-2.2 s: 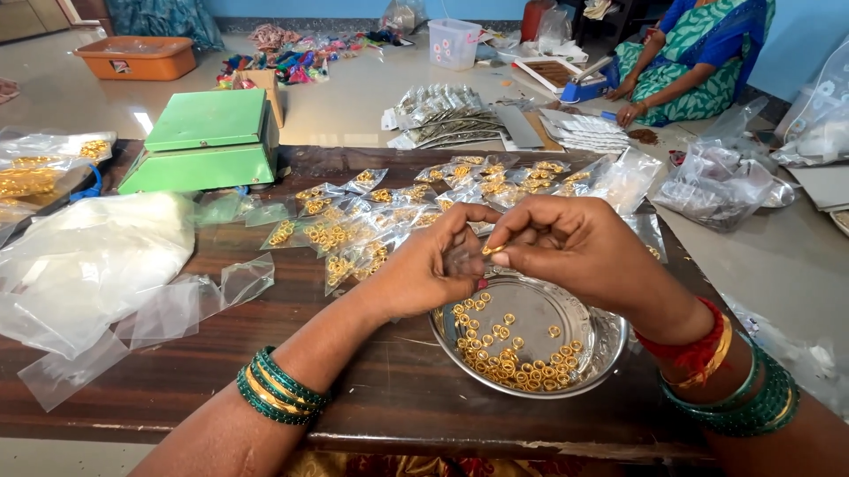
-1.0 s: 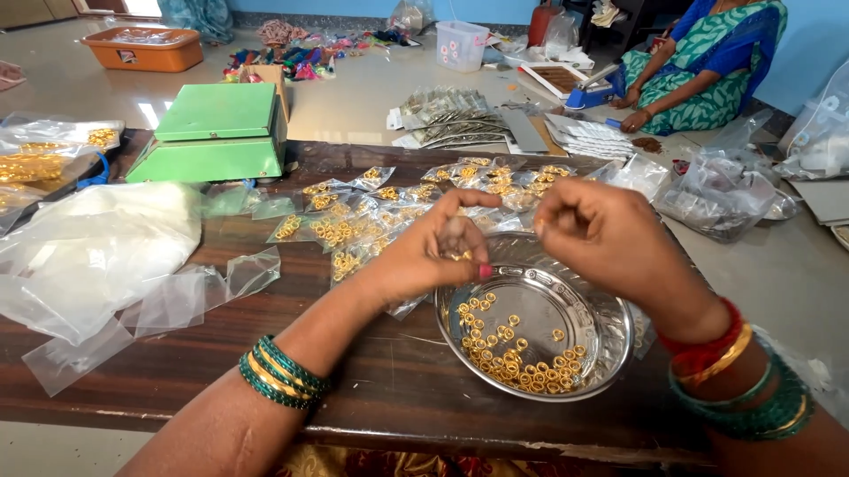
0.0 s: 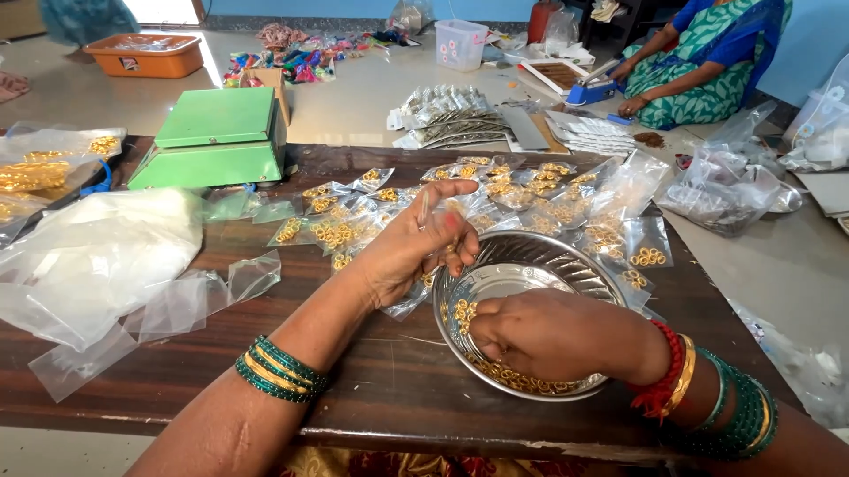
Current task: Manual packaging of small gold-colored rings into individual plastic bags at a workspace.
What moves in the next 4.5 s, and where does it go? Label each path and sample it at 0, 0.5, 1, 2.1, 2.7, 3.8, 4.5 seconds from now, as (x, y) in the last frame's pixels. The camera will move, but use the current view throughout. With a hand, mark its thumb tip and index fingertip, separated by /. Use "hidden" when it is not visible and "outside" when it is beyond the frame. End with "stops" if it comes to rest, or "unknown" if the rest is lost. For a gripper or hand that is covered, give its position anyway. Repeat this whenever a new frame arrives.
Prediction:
small clear plastic bag: (444, 228) (448, 240) (449, 243) (460, 254) (458, 252) (451, 247) (461, 260)
small gold rings: hidden (506, 355) (518, 360) (494, 247) (456, 265) hidden hidden
left hand: (449, 207)/(473, 189) (474, 262)/(480, 192) (473, 271)/(486, 196) (479, 295)/(496, 231) (479, 286)/(500, 225) (479, 274)/(492, 215) (470, 298)/(497, 236)
right hand: (501, 364)/(506, 350) (520, 366)/(494, 351) (523, 368)/(507, 358) (504, 252)/(495, 230) (542, 240)/(538, 232) (499, 365)/(500, 360) (507, 254)/(499, 249)

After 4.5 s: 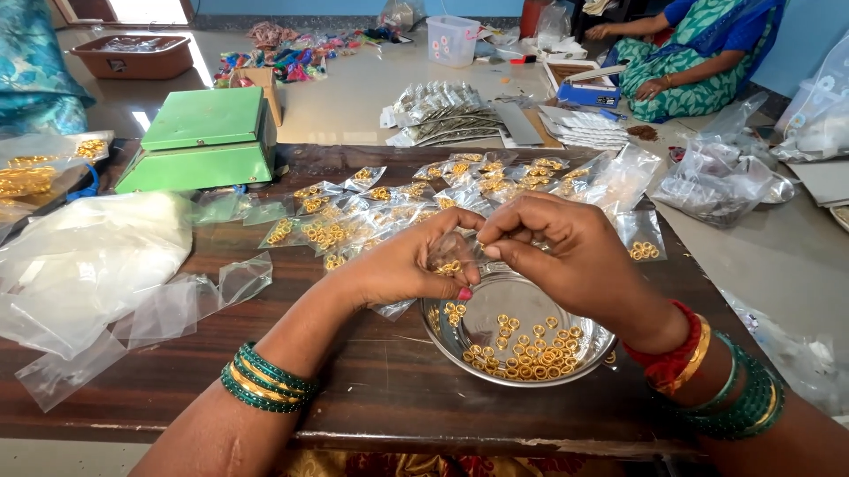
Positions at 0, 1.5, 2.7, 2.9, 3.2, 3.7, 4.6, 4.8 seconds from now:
small gold rings: hidden (502, 328) (506, 321) (502, 249) (482, 252) (448, 266) hidden hidden
right hand: (497, 249)/(489, 244) (512, 313)/(500, 309) (519, 316)/(512, 308) (507, 256)/(506, 251) (491, 262)/(492, 255) (530, 250)/(521, 241) (509, 337)/(488, 333) (508, 340)/(499, 333)

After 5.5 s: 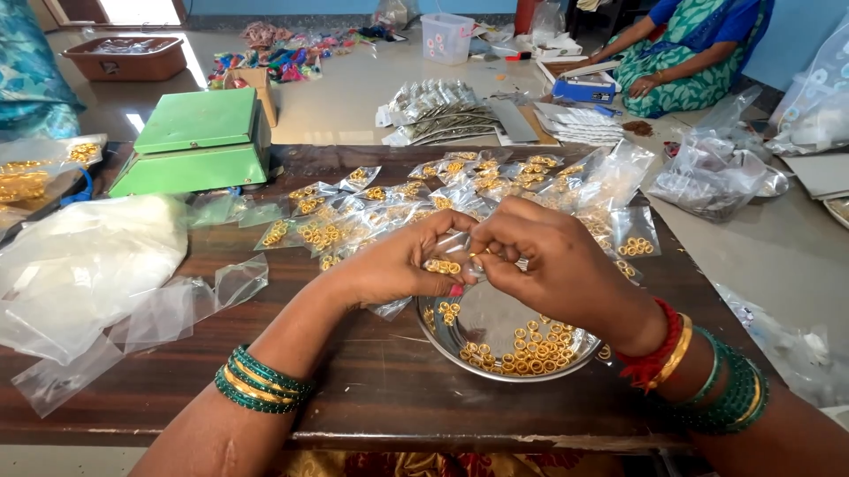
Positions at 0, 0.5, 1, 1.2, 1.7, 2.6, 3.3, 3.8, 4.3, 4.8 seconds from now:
small clear plastic bag: (447, 257) (446, 254) (470, 263) (476, 263) (476, 249) (310, 138) (355, 181) stops
small clear plastic bag: (240, 281) (240, 281) (240, 281) (240, 281) (240, 281) (240, 281) (240, 281) (237, 302) (499, 204) (490, 220)
round steel bowl: (513, 305) (513, 305) (513, 305) (513, 305) (513, 305) (494, 305) (502, 292) stops
small gold rings: (475, 256) (446, 265) hidden hidden hidden hidden hidden hidden hidden hidden
left hand: (458, 292)/(484, 236) (462, 284)/(478, 231) (462, 266)/(467, 251) (458, 260)/(464, 254) (454, 250)/(458, 243) (301, 140)/(297, 141) (257, 207)/(249, 208) (224, 326)/(223, 315) (479, 215)/(481, 218) (473, 223)/(477, 229)
right hand: (483, 264)/(479, 249) (515, 256)/(472, 253) (487, 271)/(491, 259) (489, 251)/(491, 239) (504, 222)/(501, 186) (524, 237)/(517, 211) (528, 245)/(522, 211) (504, 227)/(505, 220) (502, 196)/(482, 177) (510, 214)/(503, 187)

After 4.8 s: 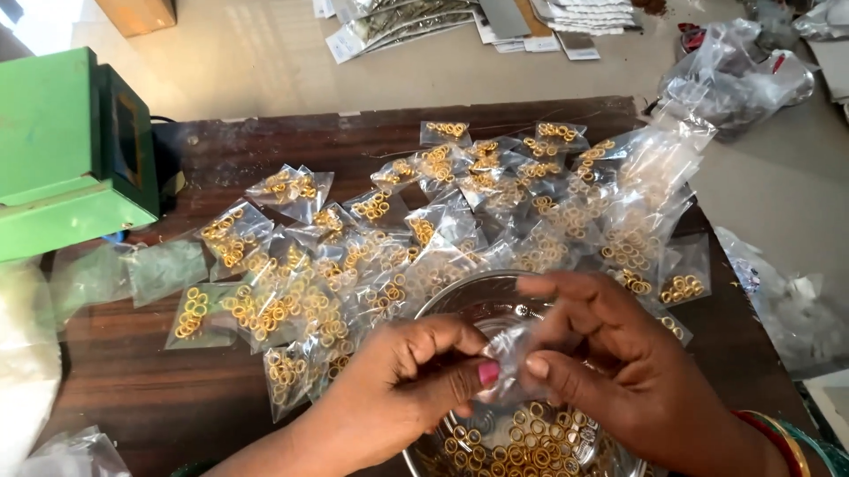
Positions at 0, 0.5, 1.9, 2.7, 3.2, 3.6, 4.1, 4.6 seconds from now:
small clear plastic bag: (512, 366) (519, 418) (471, 399) (490, 437) (482, 427) (481, 429) (484, 434) (468, 410)
small gold rings: hidden hidden hidden hidden (526, 452) (513, 445) (486, 440) (456, 401)
left hand: (487, 382)/(492, 378) (476, 426)/(474, 419) (465, 404)/(503, 341) (511, 464)/(525, 375) (511, 473)/(522, 377) (509, 475)/(515, 378) (504, 474)/(514, 373) (489, 442)/(488, 331)
right hand: (545, 364)/(528, 290) outside/(533, 476) outside/(468, 466) (601, 407)/(571, 371) (563, 466)/(539, 426) (543, 454)/(513, 409) (538, 441)/(500, 381) outside/(515, 445)

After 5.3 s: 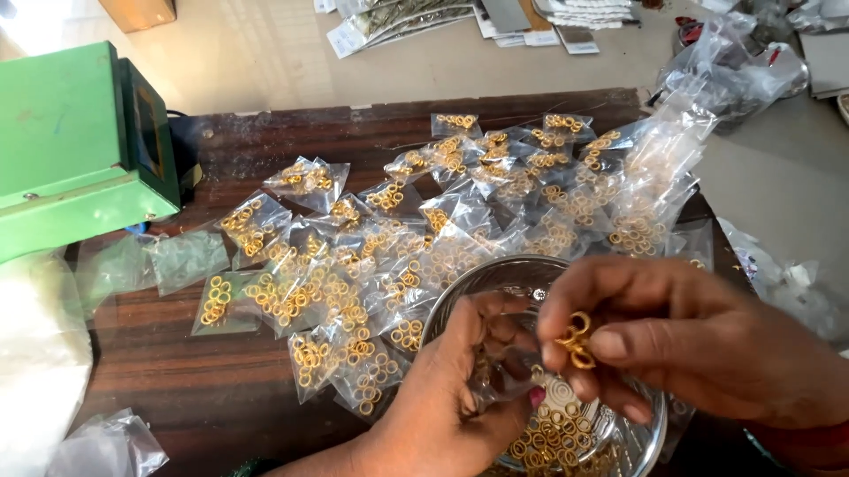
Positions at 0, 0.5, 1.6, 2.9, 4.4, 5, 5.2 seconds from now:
small clear plastic bag: (504, 364) (513, 373) (514, 379) (507, 383) (503, 368) (506, 374) (509, 389)
small gold rings: (577, 341) (585, 342) (545, 378) (567, 357) (490, 365) hidden hidden
left hand: (533, 404)/(525, 304) (529, 413)/(526, 315) (537, 427)/(538, 328) (540, 424)/(539, 327) (537, 396)/(523, 302) (540, 409)/(533, 310) (540, 435)/(558, 322)
right hand: (601, 337)/(568, 334) (565, 372)/(540, 355) (579, 374)/(544, 365) (590, 350)/(562, 350) (577, 369)/(511, 323) (570, 381)/(535, 349) (577, 390)/(534, 371)

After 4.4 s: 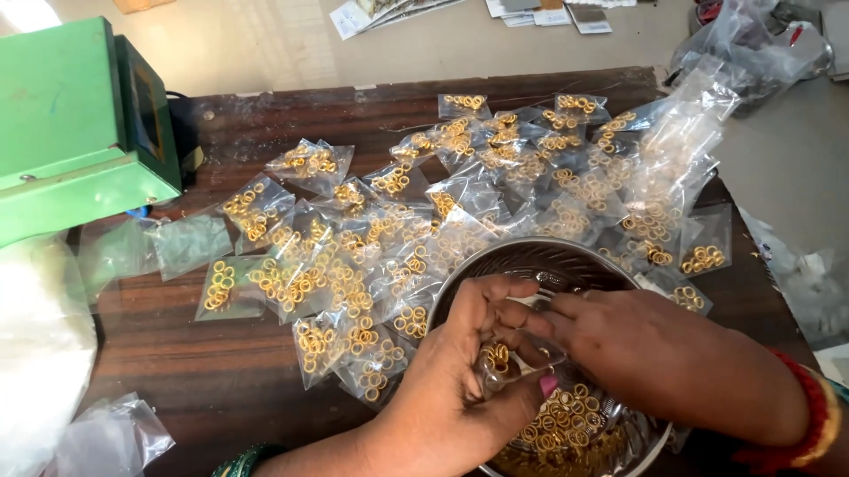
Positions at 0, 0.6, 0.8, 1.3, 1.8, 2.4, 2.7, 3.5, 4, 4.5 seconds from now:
small clear plastic bag: (511, 360) (514, 366) (518, 382) (556, 365) (544, 378) (245, 175) (237, 174) stops
small clear plastic bag: (192, 245) (192, 245) (192, 245) (192, 245) (192, 245) (192, 245) (192, 245) (173, 240) (178, 218) (513, 330)
left hand: (546, 390)/(533, 292) (550, 403)/(544, 301) (550, 430)/(571, 314) (544, 375)/(539, 344) (533, 349)/(534, 349) (233, 183)/(226, 177) (228, 194)/(210, 106) (157, 275)/(142, 227) (135, 247)/(124, 237) (470, 287)/(499, 293)
right hand: (585, 360)/(518, 312) (583, 376)/(547, 342) (589, 384)/(544, 365) (602, 395)/(603, 370) (588, 391)/(584, 359) (592, 435)/(575, 391) (588, 419)/(574, 377) (575, 380)/(566, 331) (563, 369)/(550, 321) (560, 327)/(545, 334)

